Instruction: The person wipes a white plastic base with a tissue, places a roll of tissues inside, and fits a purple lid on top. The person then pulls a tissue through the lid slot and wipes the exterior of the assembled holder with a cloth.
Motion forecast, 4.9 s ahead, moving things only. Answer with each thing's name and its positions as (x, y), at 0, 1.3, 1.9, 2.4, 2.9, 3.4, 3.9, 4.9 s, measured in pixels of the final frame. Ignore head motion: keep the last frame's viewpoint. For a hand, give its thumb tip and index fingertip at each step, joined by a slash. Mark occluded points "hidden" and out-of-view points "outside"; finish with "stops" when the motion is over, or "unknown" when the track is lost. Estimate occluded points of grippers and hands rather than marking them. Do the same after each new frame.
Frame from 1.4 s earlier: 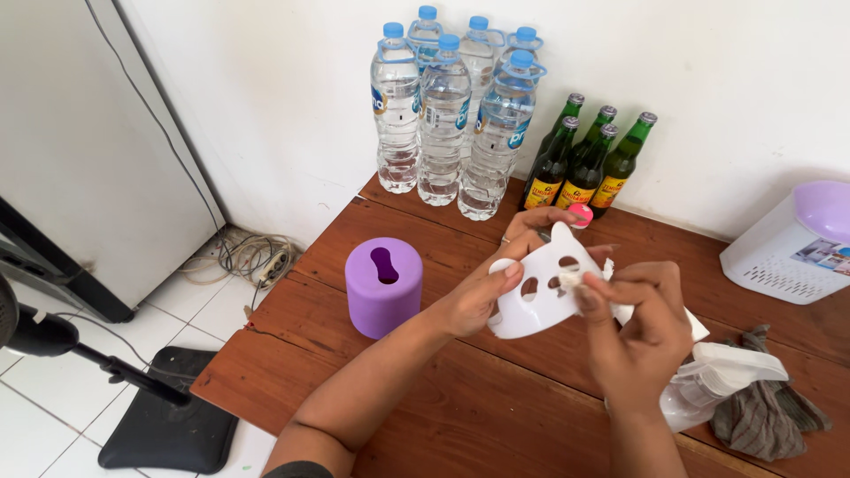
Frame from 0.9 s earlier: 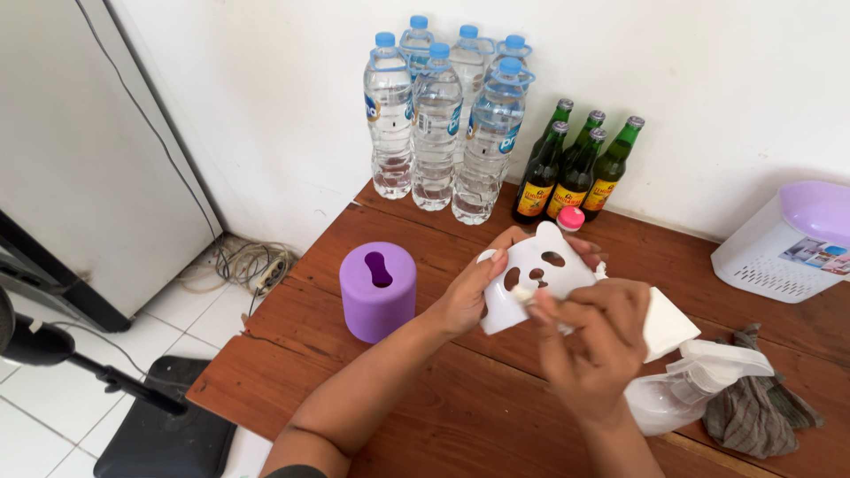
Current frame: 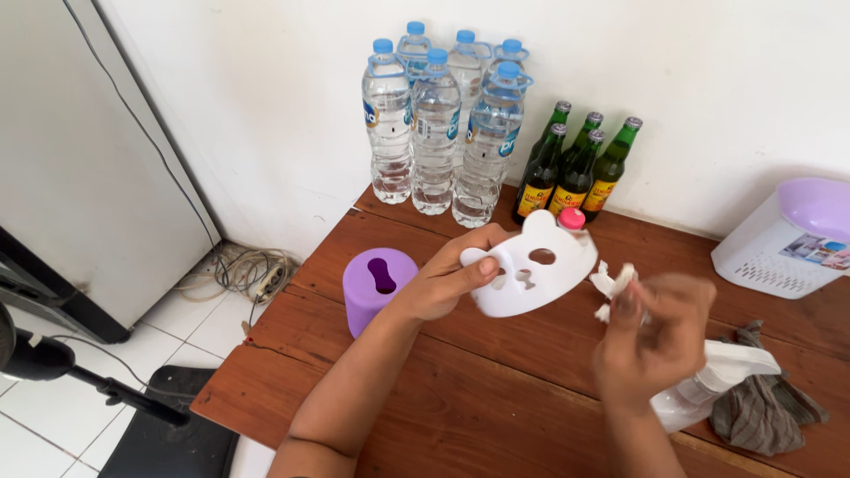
white panda-face plastic holder base: (534, 268) (545, 306) (552, 321) (546, 296) (567, 294) (575, 295) (582, 270) (549, 271)
small crumpled tissue wad: (623, 279) (551, 290) (582, 273) (611, 257) (651, 275) (640, 294) (592, 287) (525, 343)
left hand: (496, 263)/(518, 261) (534, 306)/(528, 312) (537, 314)/(554, 320) (506, 287)/(525, 295) (505, 252)/(539, 245) (513, 252)/(552, 244) (519, 245)/(553, 235) (487, 271)/(545, 215)
right hand: (613, 286)/(619, 295) (556, 298)/(563, 291) (583, 273)/(594, 277) (626, 254)/(623, 269) (656, 286)/(650, 295) (619, 307)/(631, 314) (575, 291)/(592, 310) (518, 356)/(534, 359)

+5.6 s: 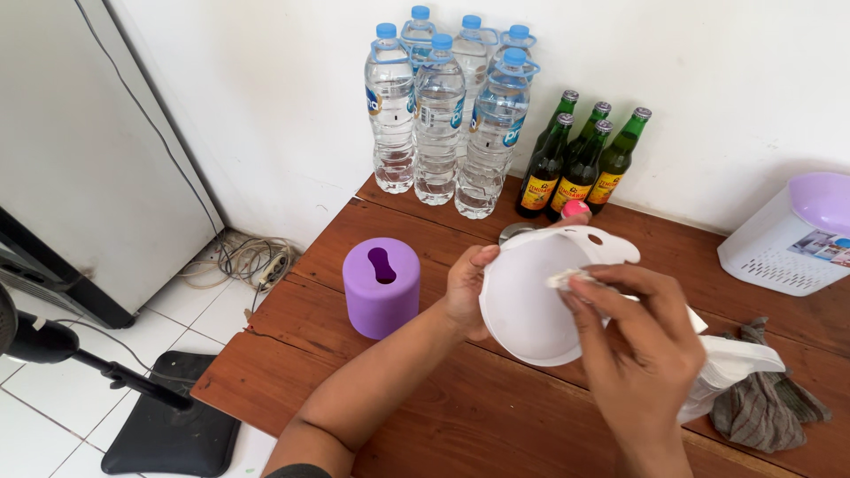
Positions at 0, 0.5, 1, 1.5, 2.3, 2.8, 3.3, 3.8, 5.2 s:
white panda-face plastic holder base: (542, 297) (543, 300) (540, 315) (537, 313) (532, 313) (540, 302) (540, 282) (545, 268) (535, 267)
small crumpled tissue wad: (563, 279) (548, 272) (535, 278) (522, 283) (542, 279) hidden hidden hidden hidden
left hand: (495, 239)/(573, 230) (492, 231)/(588, 228) (516, 243)/(605, 260) (507, 229)/(598, 257) (512, 235)/(601, 263) (510, 232)/(583, 237) (515, 233)/(557, 222) (525, 250)/(551, 208) (498, 292)/(533, 213)
right hand: (574, 295)/(581, 282) (553, 290)/(555, 263) (562, 293)/(552, 273) (538, 291)/(531, 276) (548, 283)/(556, 280) (550, 277)/(544, 265) (565, 273)/(552, 246) (565, 280)/(558, 261) (525, 329)/(516, 317)

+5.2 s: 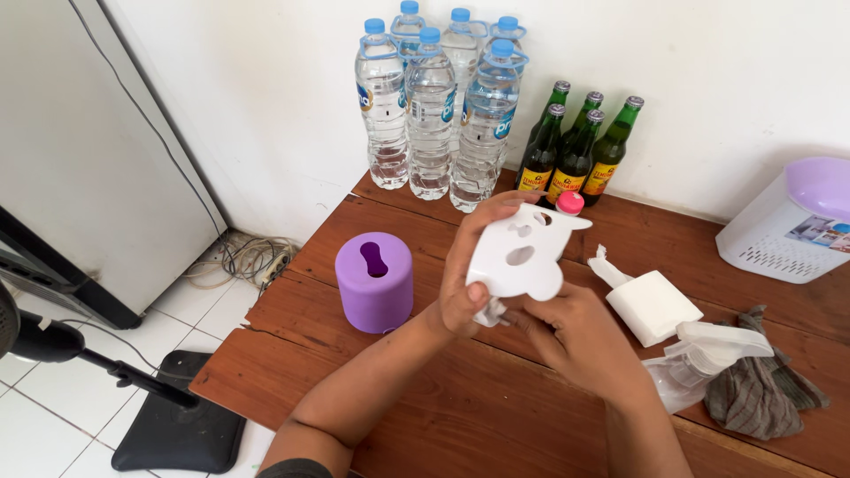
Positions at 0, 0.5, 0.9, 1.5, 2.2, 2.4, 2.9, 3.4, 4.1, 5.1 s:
white panda-face plastic holder base: (521, 258) (522, 257) (490, 231) (479, 219) (499, 225) (482, 213) (488, 216) (478, 219) (558, 240) (469, 198)
small crumpled tissue wad: hidden (517, 299) (491, 298) (496, 294) (526, 273) (531, 274) (515, 272) (539, 268) (644, 235) (441, 354)
left hand: (483, 283)/(518, 204) (485, 242)/(519, 200) (464, 228)/(467, 184) (474, 226)/(446, 177) (507, 246)/(464, 190) (484, 227)/(450, 181) (493, 239)/(456, 189) (463, 206)/(449, 180) (475, 202)/(487, 172) (429, 164)/(421, 142)
right hand: (517, 320)/(507, 309) (532, 308)/(525, 295) (501, 307)/(502, 296) (502, 297)/(508, 285) (529, 279)/(537, 281) (535, 279)/(543, 281) (519, 279)/(530, 286) (543, 273)/(557, 275) (645, 239)/(640, 246) (439, 356)/(434, 351)

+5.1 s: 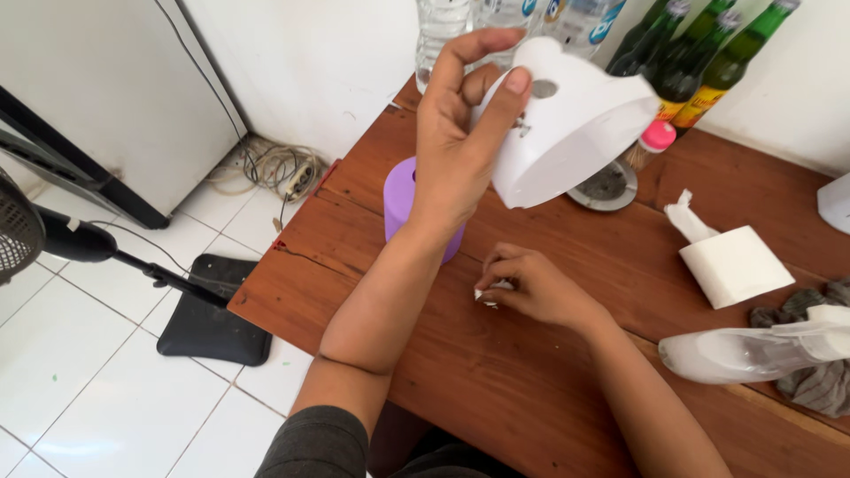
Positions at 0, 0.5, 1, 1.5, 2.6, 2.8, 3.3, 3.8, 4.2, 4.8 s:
white panda-face plastic holder base: (568, 126) (600, 147) (561, 251) (556, 283) (551, 262) (548, 260) (553, 269) (544, 260) (544, 260) (543, 279)
small crumpled tissue wad: (486, 295) (557, 348) (571, 365) (578, 262) (606, 310) (597, 359) (576, 352) (593, 308) (601, 320) (587, 267)
left hand: (525, 76)/(516, 44) (571, 97)/(566, 72) (541, 190)/(543, 174) (536, 224)/(555, 240) (516, 196)/(536, 212) (511, 193)/(530, 216) (517, 201)/(536, 224) (509, 197)/(527, 216) (511, 199)/(529, 218) (528, 217)/(541, 239)
right hand: (483, 296)/(478, 291) (557, 355)/(548, 341) (554, 373)/(557, 366) (573, 265)/(586, 266) (602, 309)/(608, 307) (592, 366)/(597, 351) (566, 368)/(567, 342) (584, 306)/(591, 307) (605, 314)/(605, 309) (574, 262)/(582, 255)

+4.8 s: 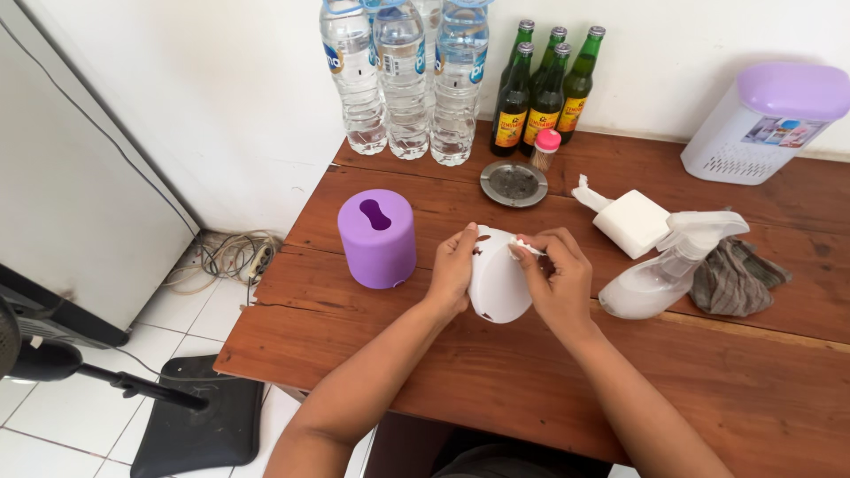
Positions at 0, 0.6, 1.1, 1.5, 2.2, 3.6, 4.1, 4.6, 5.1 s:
white panda-face plastic holder base: (501, 275) (519, 278) (510, 263) (509, 287) (519, 294) (515, 317) (498, 327) stops
small crumpled tissue wad: (526, 247) (498, 283) (556, 241) (551, 255) (543, 267) hidden hidden hidden hidden
white tissue roll: (634, 223) (634, 223) (634, 223) (634, 223) (634, 223) (542, 237) (526, 292) (506, 304) (511, 309)
left hand: (473, 226)/(490, 242) (487, 234)/(505, 247) (491, 226)/(501, 244) (526, 292)/(505, 290) (533, 328)/(515, 312) (462, 309)/(484, 317) (452, 292)/(470, 306) (468, 274)/(475, 270) (448, 238)/(456, 235)
right hand: (514, 246)/(519, 239) (497, 279)/(503, 276) (556, 238)/(560, 244) (546, 255)/(549, 247) (543, 260)/(553, 263) (556, 258)/(557, 242) (554, 310)/(569, 304) (522, 328)/(547, 298) (528, 331)/(548, 281)

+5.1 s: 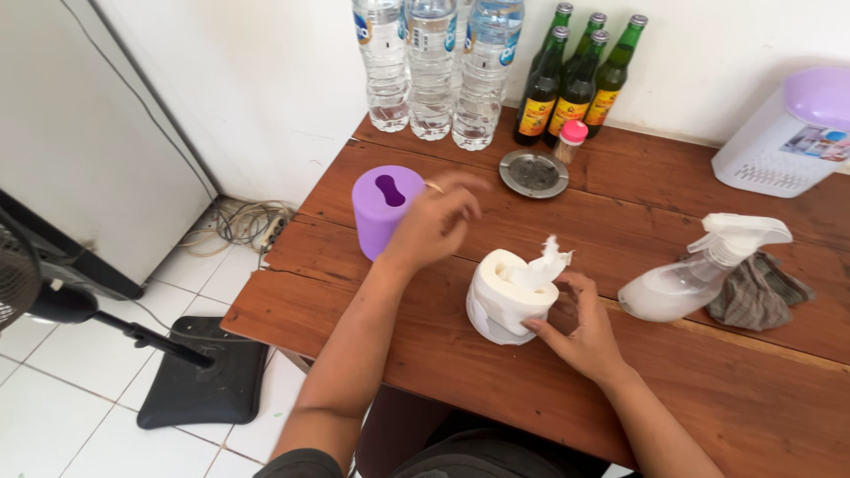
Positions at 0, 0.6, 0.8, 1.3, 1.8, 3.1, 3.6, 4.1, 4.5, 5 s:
white tissue roll: (514, 293) (514, 317) stops
purple slotted cylindrical lid: (385, 210) (411, 208) (444, 163) (550, 253) (541, 263) (545, 273) (544, 273) (555, 271) (540, 278) (530, 279)
left hand: (459, 221)/(468, 220) (431, 214)/(393, 157) (450, 193)/(411, 102) (557, 302)/(589, 201) (530, 298)/(575, 210) (486, 330)/(518, 253) (490, 324)/(508, 238) (490, 322)/(515, 253) (490, 324)/(516, 247) (486, 330)/(514, 249)
right hand: (530, 322)/(556, 275) (564, 301)/(590, 265) (579, 295)/(604, 263) (592, 292)/(615, 264) (589, 290)/(601, 267) (543, 325)/(604, 249) (545, 316)/(594, 243) (555, 316)/(600, 246) (538, 324)/(575, 251) (525, 323)/(563, 252)

